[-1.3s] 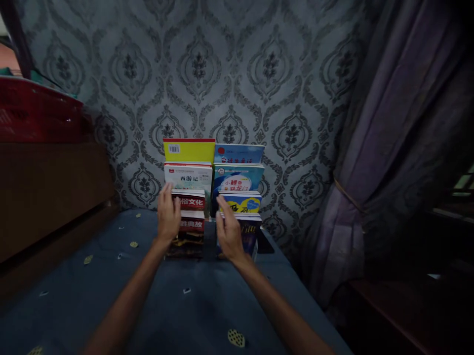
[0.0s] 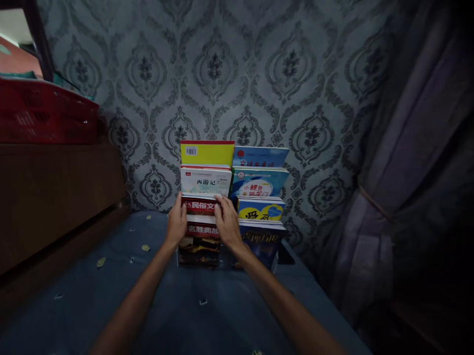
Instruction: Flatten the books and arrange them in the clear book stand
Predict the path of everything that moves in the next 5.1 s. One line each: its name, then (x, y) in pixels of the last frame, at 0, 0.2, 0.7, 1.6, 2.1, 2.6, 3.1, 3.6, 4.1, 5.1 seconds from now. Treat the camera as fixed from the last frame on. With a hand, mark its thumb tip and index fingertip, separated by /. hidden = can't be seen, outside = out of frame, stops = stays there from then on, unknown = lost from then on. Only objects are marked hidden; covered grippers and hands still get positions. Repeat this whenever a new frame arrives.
left hand: (185, 202)/(183, 190) (185, 201)/(183, 191) (182, 197)/(184, 191) (182, 195)/(185, 191) (191, 200)/(197, 189) (187, 173)/(188, 163) (185, 174)/(184, 174) (187, 172)/(185, 173) (186, 170)/(183, 172) (187, 167)/(191, 168)
right hand: (217, 205)/(212, 196) (216, 206)/(213, 195) (216, 205)/(212, 193) (214, 203)/(209, 193) (213, 204)/(205, 193) (225, 183)/(219, 169) (223, 183)/(218, 170) (223, 184)/(218, 170) (226, 175)/(220, 163) (245, 159)/(243, 143)

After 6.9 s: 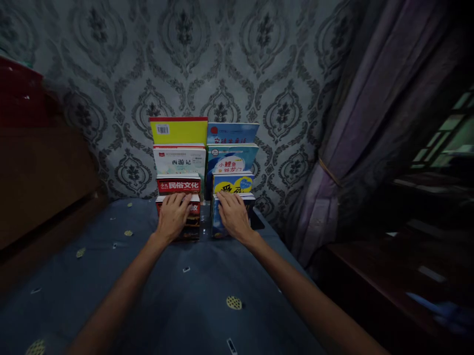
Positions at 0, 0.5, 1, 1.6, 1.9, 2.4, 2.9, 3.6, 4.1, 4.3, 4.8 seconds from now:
left hand: (190, 204)/(192, 196) (184, 204)/(184, 193) (165, 203)/(161, 196) (163, 204)/(161, 198) (164, 197)/(157, 186) (164, 193)/(160, 182) (163, 185)/(162, 176) (162, 169)/(162, 160) (213, 176)/(210, 161) (218, 177)/(209, 162) (221, 171)/(210, 154)
right hand: (219, 204)/(215, 193) (208, 210)/(202, 195) (195, 213)/(197, 201) (196, 216)/(198, 201) (194, 207)/(200, 197) (190, 208)/(197, 197) unknown

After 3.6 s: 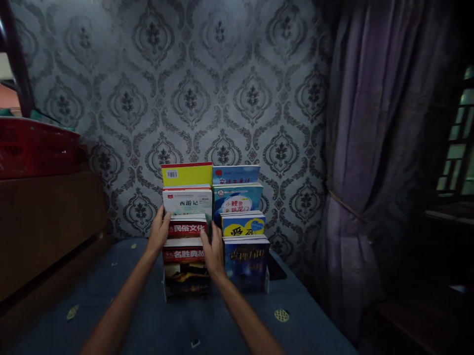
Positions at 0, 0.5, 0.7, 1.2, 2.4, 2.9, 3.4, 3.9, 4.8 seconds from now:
left hand: (169, 211)/(170, 201) (220, 218)/(216, 202) (225, 219)/(215, 203) (228, 213)/(216, 195) (234, 190)/(230, 186) (228, 229)/(220, 216) (230, 237)/(219, 221) (230, 239)/(224, 224) (222, 233)/(216, 221)
right hand: (203, 231)/(209, 220) (254, 203)/(261, 190) (254, 192)/(258, 185) (252, 193)/(255, 184) (252, 201)/(249, 199) (253, 203)/(253, 207) unknown

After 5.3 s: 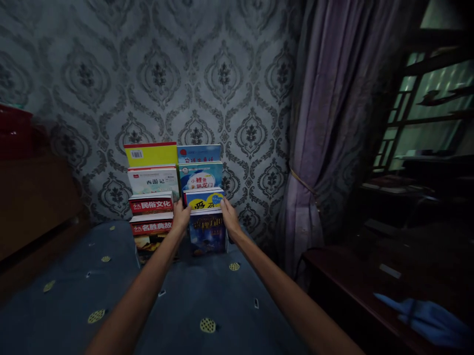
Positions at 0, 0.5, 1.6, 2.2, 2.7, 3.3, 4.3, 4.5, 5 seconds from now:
right hand: (221, 199)/(218, 193) (224, 203)/(221, 196) (220, 219)/(224, 211) (220, 224)/(226, 213) (209, 221)/(205, 209) (207, 198)/(204, 189) (187, 149)/(183, 148) (187, 149)/(182, 148) (179, 149)/(174, 143)

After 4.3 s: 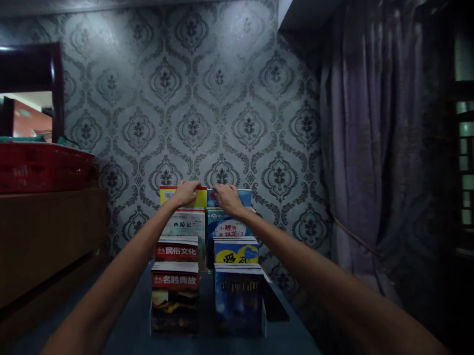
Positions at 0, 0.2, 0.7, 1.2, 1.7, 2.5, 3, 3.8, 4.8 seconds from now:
left hand: (195, 190)/(200, 191) (195, 191)/(200, 192) (194, 191)/(202, 190) (161, 191)/(168, 184) (156, 217)/(161, 211) (147, 255)/(158, 245) (155, 257)/(153, 237) (155, 260)/(152, 239) (155, 271)/(151, 255)
right hand: (216, 193)/(211, 191) (216, 194)/(210, 192) (208, 193)/(203, 186) (206, 189)/(201, 187) (208, 234)/(203, 225) (192, 276)/(193, 260) (189, 267)/(196, 247) (192, 281)/(199, 260) (190, 299)/(194, 274)

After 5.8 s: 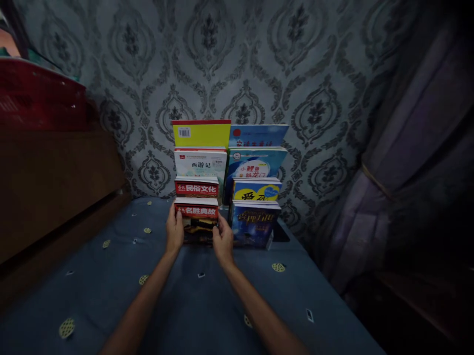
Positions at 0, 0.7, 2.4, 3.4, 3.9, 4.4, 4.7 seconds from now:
right hand: (213, 227)/(214, 211) (212, 227)/(214, 211) (215, 232)/(212, 219) stops

